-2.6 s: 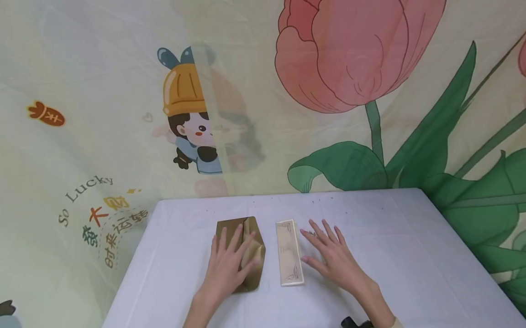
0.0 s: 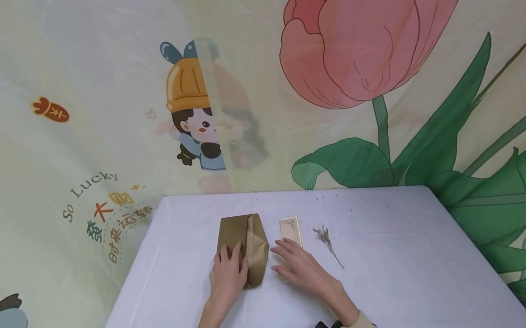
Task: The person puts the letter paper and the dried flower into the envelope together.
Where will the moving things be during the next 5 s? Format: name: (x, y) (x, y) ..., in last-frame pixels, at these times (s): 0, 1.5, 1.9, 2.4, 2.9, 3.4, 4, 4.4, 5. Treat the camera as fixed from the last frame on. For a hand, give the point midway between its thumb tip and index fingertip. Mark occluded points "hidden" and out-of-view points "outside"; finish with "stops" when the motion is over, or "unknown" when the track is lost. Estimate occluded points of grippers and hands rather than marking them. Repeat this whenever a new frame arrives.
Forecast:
left hand: (241, 253) (243, 253) (245, 262) (249, 272) (246, 276) stops
right hand: (271, 260) (253, 268) (253, 268) (253, 268) (253, 269) (253, 268) (259, 265) (270, 256) (284, 250)

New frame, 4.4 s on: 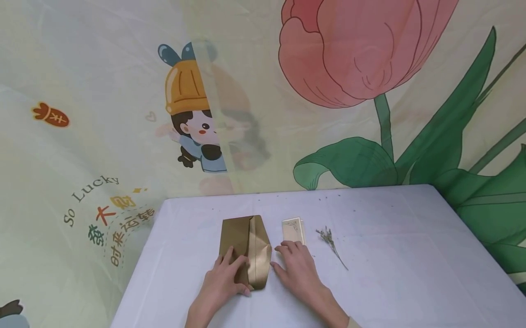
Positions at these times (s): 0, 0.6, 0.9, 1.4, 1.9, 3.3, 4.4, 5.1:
cream folded letter paper: (294, 242) (294, 242) (294, 250) (294, 250) (293, 250) (291, 254) (274, 251) (265, 249)
right hand: (272, 258) (286, 252) (291, 251) (294, 251) (294, 250) (299, 254) (281, 250) (272, 249)

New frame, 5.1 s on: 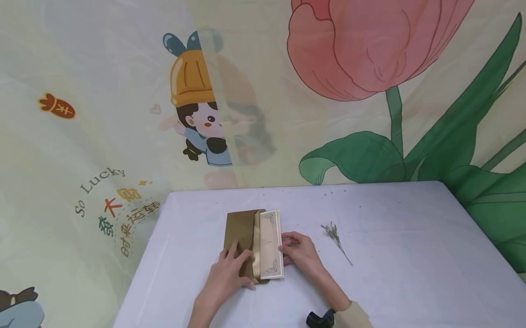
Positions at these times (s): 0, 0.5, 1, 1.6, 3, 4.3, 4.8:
cream folded letter paper: (270, 244) (267, 244) (263, 245) (258, 245) (252, 245) hidden hidden
right hand: (277, 244) (274, 244) (268, 245) (263, 245) (251, 248) stops

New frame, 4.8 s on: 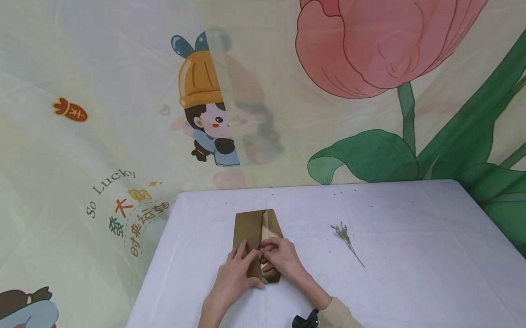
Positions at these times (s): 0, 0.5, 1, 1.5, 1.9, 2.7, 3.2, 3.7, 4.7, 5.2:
right hand: (260, 251) (265, 251) (276, 251) (285, 249) (296, 249) (325, 239) (338, 234) (342, 233) (349, 245) (345, 246)

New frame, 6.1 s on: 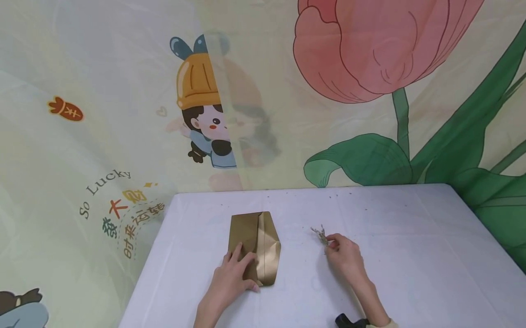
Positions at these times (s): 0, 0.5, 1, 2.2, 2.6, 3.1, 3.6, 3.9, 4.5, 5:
dried flower sprig: (325, 241) (318, 241) (309, 242) (289, 244) (282, 244) (277, 244) (273, 243) (272, 244) (268, 244) (265, 244)
right hand: (328, 247) (320, 247) (310, 248) (288, 250) (283, 250) (277, 251) (273, 251) (271, 250) (267, 251) (265, 251)

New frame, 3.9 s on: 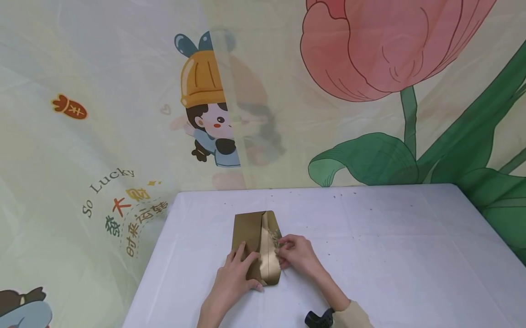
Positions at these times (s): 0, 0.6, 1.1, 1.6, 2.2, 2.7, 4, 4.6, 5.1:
dried flower sprig: (276, 244) (272, 244) (270, 244) (267, 244) (265, 244) (265, 244) (261, 246) (260, 247) hidden
right hand: (275, 250) (271, 251) (269, 251) (266, 250) (264, 250) (262, 249) (259, 250) stops

